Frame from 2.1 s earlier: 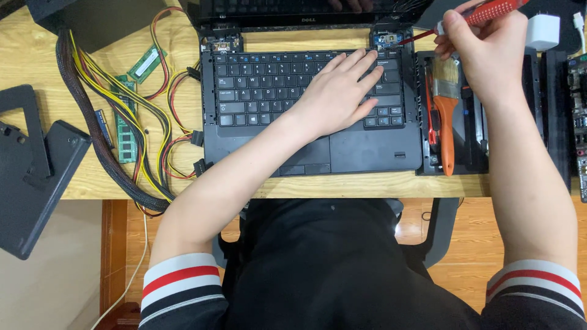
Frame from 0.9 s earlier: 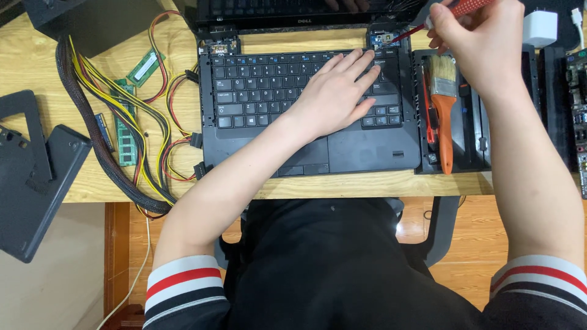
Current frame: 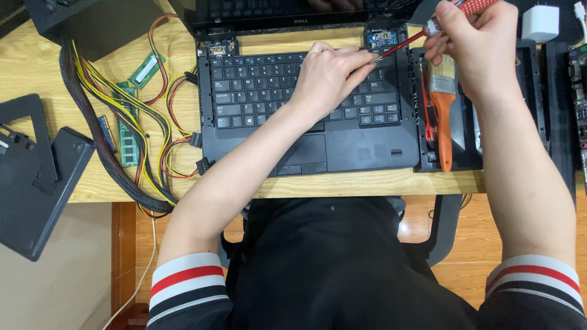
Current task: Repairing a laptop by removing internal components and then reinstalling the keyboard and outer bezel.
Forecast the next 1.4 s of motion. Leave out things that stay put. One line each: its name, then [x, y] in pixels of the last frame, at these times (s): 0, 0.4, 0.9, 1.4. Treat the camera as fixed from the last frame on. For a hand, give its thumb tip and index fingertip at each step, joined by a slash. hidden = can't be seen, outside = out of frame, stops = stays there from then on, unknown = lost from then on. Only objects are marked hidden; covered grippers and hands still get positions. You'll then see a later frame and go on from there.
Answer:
red-handled screwdriver: [449, 16] [445, 28] [436, 36] [437, 34]
right hand: [445, 10]/[439, 27] [427, 26]/[429, 30] [418, 47]/[418, 44] [415, 42]/[418, 40]

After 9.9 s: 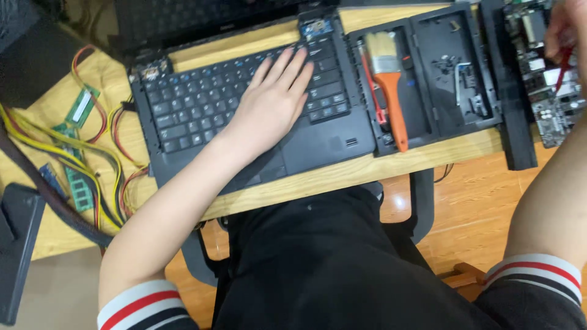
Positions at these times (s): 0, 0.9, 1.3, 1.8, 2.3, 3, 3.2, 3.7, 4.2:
red-handled screwdriver: hidden [492, 57] [482, 64] [442, 81] [453, 84] [338, 144] [340, 144] [397, 186] [389, 187]
left hand: [303, 97]/[308, 67] [209, 135]/[197, 105] [206, 135]/[195, 105] [206, 135]/[195, 105] [213, 138]/[201, 108] [302, 175]/[292, 163] [294, 172]/[283, 160] [280, 174]/[281, 165] [283, 181]/[284, 172]

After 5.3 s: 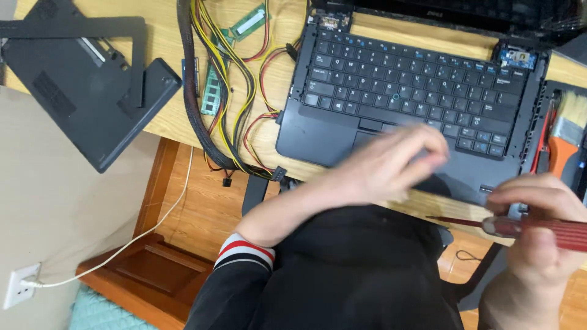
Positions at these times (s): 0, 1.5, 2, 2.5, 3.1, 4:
red-handled screwdriver: [523, 228] outside outside outside outside outside
left hand: [429, 157]/[427, 149] [338, 69]/[338, 41] [467, 121]/[454, 107] outside [455, 143]/[473, 119] [419, 166]/[436, 139]
right hand: [520, 228]/[498, 204] outside unknown

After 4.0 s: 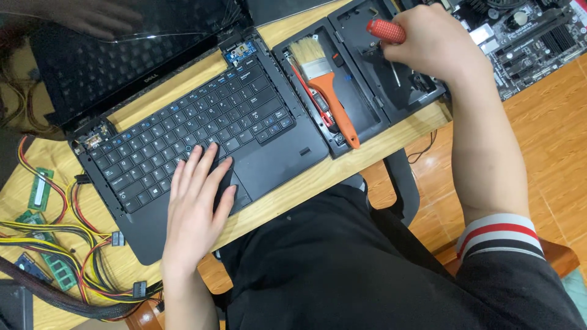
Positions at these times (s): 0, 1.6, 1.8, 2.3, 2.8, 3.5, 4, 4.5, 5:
red-handled screwdriver: [389, 31] [377, 25] [365, 39] [409, 28] [401, 36] [387, 40] [392, 35] [385, 43] [428, 33]
right hand: [390, 50]/[393, 33] [368, 49]/[375, 23] [363, 59]/[367, 40] [402, 48]/[411, 27] [392, 55]/[401, 34] [384, 54]/[391, 41] [390, 53]/[396, 32] [384, 60]/[387, 42] [396, 58]/[402, 50]

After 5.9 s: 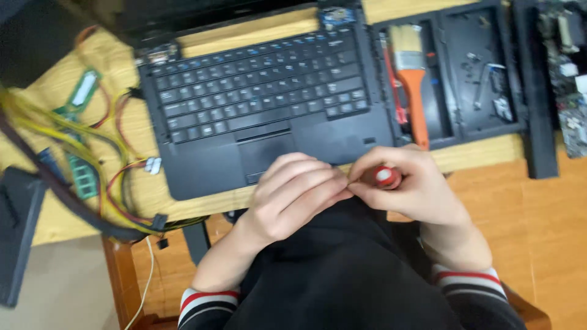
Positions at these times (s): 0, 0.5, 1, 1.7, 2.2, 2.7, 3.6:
red-handled screwdriver: [387, 179] [389, 161] [423, 156] [420, 153] [409, 156] [386, 124] [419, 119]
left hand: [353, 190]/[343, 174] [335, 183]/[331, 169] [314, 161]/[315, 159] [307, 154]/[308, 148] [295, 145]/[305, 139] [312, 168]/[308, 166] [309, 156]/[300, 149]
right hand: [358, 193]/[358, 182] [359, 173]/[353, 167] [433, 151]/[394, 141] [440, 154]/[396, 137] [403, 154]/[387, 137] [400, 111]/[376, 120] [388, 120]/[376, 120]

